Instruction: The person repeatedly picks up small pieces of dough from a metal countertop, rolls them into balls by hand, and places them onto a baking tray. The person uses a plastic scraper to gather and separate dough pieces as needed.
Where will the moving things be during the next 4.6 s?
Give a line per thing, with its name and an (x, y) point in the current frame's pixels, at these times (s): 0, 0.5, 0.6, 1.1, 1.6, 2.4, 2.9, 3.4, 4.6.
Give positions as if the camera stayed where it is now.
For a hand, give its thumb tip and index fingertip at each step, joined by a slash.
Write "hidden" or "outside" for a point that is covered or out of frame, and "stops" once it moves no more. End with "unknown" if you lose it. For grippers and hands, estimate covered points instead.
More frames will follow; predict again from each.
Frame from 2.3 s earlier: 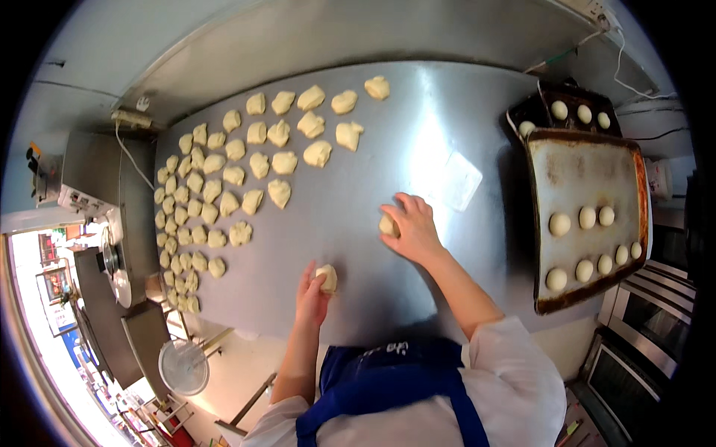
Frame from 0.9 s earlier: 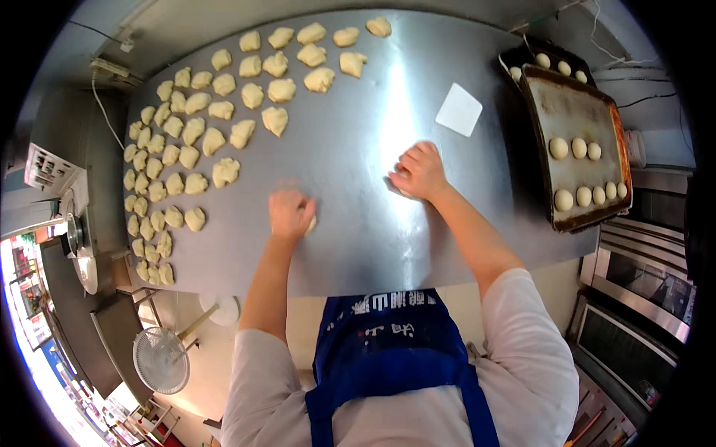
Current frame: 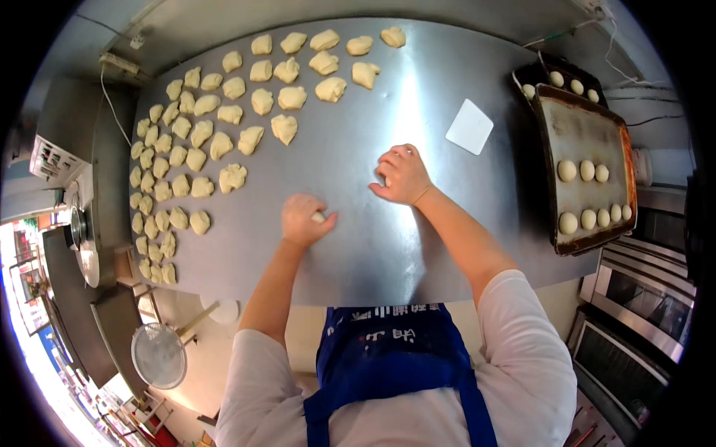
dough piece: (318, 216) (327, 215) (319, 219) (323, 212) (322, 208) (305, 223) (309, 220) (308, 212) hidden
dough piece: (383, 179) (377, 169) (393, 168) (385, 158) (371, 153) (410, 193) (404, 175) (399, 167) hidden
left hand: (326, 218)/(319, 217) (341, 214)/(331, 212) (334, 217)/(323, 217) (338, 210)/(330, 207) (337, 211)/(325, 199) (320, 224)/(311, 215) (327, 218)/(314, 216) (322, 207)/(313, 208) (354, 246)/(343, 241)
right hand: (376, 185)/(383, 174) (365, 178)/(371, 165) (384, 176)/(388, 162) (376, 168)/(382, 157) (365, 169)/(365, 141) (398, 200)/(407, 188) (396, 182)/(401, 170) (392, 174)/(396, 161) (384, 224)/(395, 219)

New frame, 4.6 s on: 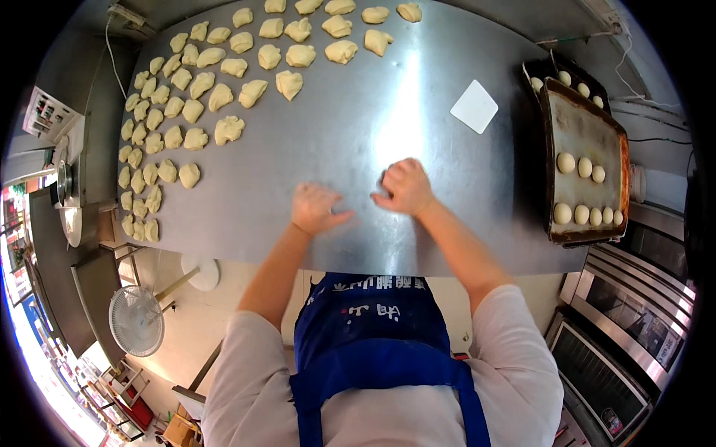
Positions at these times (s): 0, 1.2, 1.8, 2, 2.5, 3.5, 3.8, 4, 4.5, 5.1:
dough piece: hidden (292, 192) (288, 184) (291, 179) (399, 230) (603, 179) (611, 180) stops
dough piece: hidden (419, 154) (416, 148) (411, 161) (568, 241) (620, 186) stops
white plastic scraper: (474, 106) (474, 106) (474, 106) (474, 106) (474, 106) (474, 106) (474, 106) (474, 106) (467, 105) (412, 73)
dough piece: (377, 41) (377, 41) (377, 41) (377, 41) (377, 41) (377, 41) (377, 41) (377, 41) (377, 41) (415, 65)
left hand: (346, 210)/(336, 203) (302, 188)/(296, 189) (298, 193)/(287, 169) (297, 186)/(288, 164) (398, 226)/(398, 217) (594, 186)/(603, 166) (577, 197)/(581, 194) (516, 215)/(517, 212) (372, 212)/(367, 193) (389, 62)/(392, 36)
right hand: (380, 190)/(392, 186) (409, 163)/(414, 150) (413, 161)/(411, 129) (409, 172)/(407, 152) (559, 241)/(576, 225) (607, 237)/(619, 230) (592, 256)/(595, 254) (560, 277)/(562, 271) (450, 108)/(479, 104) (415, 73)/(420, 75)

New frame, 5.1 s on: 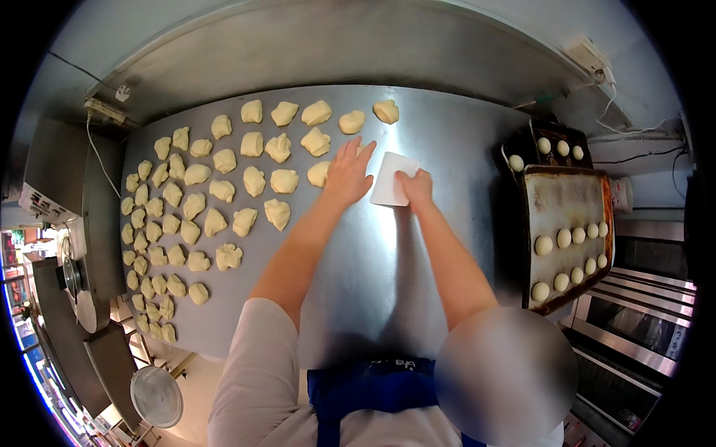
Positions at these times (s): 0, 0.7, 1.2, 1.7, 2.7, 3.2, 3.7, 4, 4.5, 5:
white plastic scraper: (393, 179) (364, 236) (330, 178) (395, 273) stops
dough piece: (397, 179) (437, 206) (416, 217) (407, 210) hidden hidden hidden (347, 287) hidden hidden
dough piece: (319, 173) (319, 173) (316, 165) (299, 294) hidden hidden hidden (272, 332) hidden hidden
left hand: (369, 172)/(370, 144) (438, 224)/(435, 197) (320, 175)/(310, 155) (297, 287)/(297, 279) (281, 288)/(277, 286) (283, 276)/(279, 273) (286, 280)/(280, 277) (288, 319)/(280, 318) (305, 319)/(296, 318) (303, 318)/(295, 315)
right hand: (396, 173)/(401, 171) (383, 241)/(388, 230) (327, 180)/(330, 180) (409, 215)/(414, 194) (334, 289)/(335, 284) (314, 293)/(321, 287) (306, 284)/(315, 279) (337, 299)/(343, 292) (321, 303)/(328, 296) (310, 294)/(314, 292)

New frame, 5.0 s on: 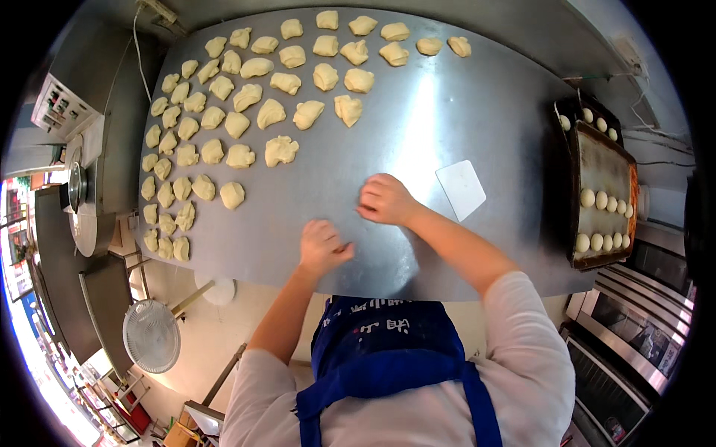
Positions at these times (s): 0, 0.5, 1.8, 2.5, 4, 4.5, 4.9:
dough piece: hidden hidden (428, 220) hidden (406, 216) (408, 205) (401, 196)
dough piece: hidden hidden (298, 227) hidden (306, 221) (307, 221) (303, 205)
left hand: (347, 238)/(339, 232) (350, 225)/(342, 224) (315, 228)/(299, 225) (345, 227)/(338, 227) (325, 219)/(312, 211) (323, 223)/(312, 222) (314, 204)/(307, 194)
right hand: (361, 208)/(368, 204) (351, 201)/(358, 194) (416, 224)/(427, 214) (369, 212)/(378, 206) (396, 219)/(405, 210) (398, 211)/(405, 200) (395, 207)/(397, 183)

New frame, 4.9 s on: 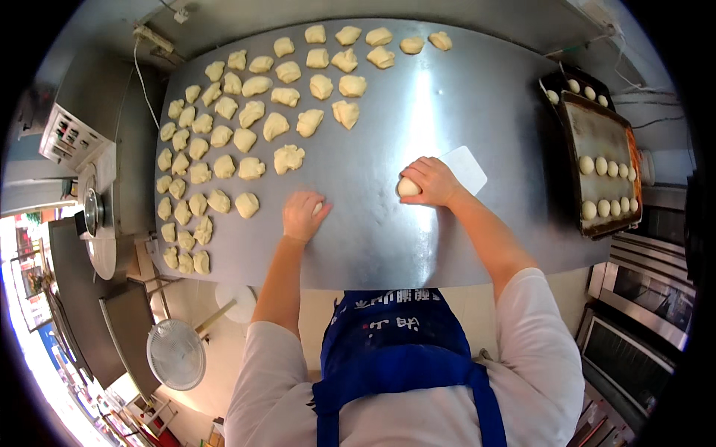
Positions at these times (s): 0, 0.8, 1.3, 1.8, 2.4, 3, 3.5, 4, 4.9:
white plastic scraper: (465, 170) (465, 170) (465, 170) (465, 170) (465, 170) (428, 159) (355, 137) (369, 88) (404, 115)
dough piece: (408, 187) (523, 270) (577, 117) stops
dough piece: (318, 207) (387, 252) (538, 233) (588, 126) stops
dough piece: (346, 113) (346, 113) (346, 113) (346, 113) (346, 113) (346, 113) (332, 121) (401, 188) (442, 215)
dough piece: (352, 86) (352, 86) (352, 86) (352, 86) (352, 86) (352, 86) (352, 86) (352, 141) (351, 246)
left hand: (328, 205)/(320, 196) (389, 241)/(389, 236) (537, 230)/(528, 220) (585, 133)/(581, 114) (520, 166)/(514, 143) (377, 178)/(361, 156) (339, 126)/(324, 109) (358, 91)/(351, 70) (357, 253)/(340, 234)
right hand: (405, 200)/(403, 176) (507, 269)/(517, 253) (564, 117)/(570, 103) (604, 193)/(612, 182) (564, 218)/(566, 197) (418, 165)/(431, 139) (353, 139)/(353, 140) (362, 98)/(363, 99) (442, 227)/(441, 210)

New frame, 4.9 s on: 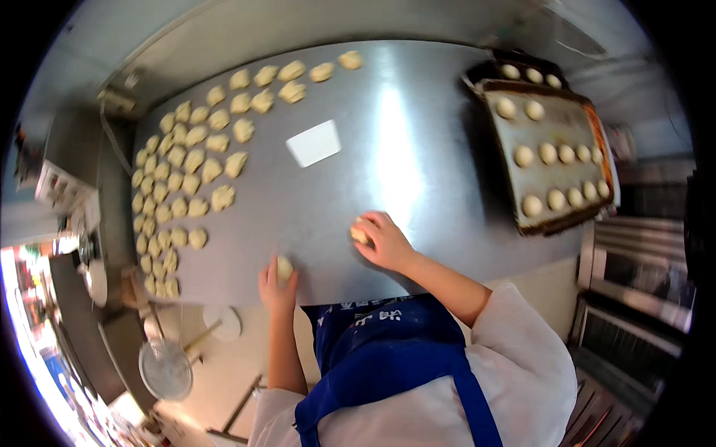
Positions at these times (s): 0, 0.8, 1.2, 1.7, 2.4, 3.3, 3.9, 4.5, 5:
dough piece: (359, 234) hidden hidden hidden (346, 185) (378, 208) (399, 225) (384, 204) (371, 188)
dough piece: (283, 268) (304, 247) hidden hidden (296, 218) (305, 204) (284, 268) (281, 248) (279, 233)
left hand: (291, 274)/(274, 258) (307, 245)/(300, 243) (309, 257)/(307, 255) (314, 261)/(306, 259) (308, 215)/(298, 219) (317, 203)/(306, 197) (296, 271)/(286, 262) (320, 254)/(308, 255) (316, 245)/(304, 250)
right hand: (359, 245)/(354, 229) (343, 240)/(350, 241) (361, 248)/(367, 243) (350, 239)/(358, 229) (339, 191)/(343, 181) (330, 188)/(334, 181) (388, 232)/(393, 217) (360, 238)/(369, 233) (347, 223)/(352, 216)

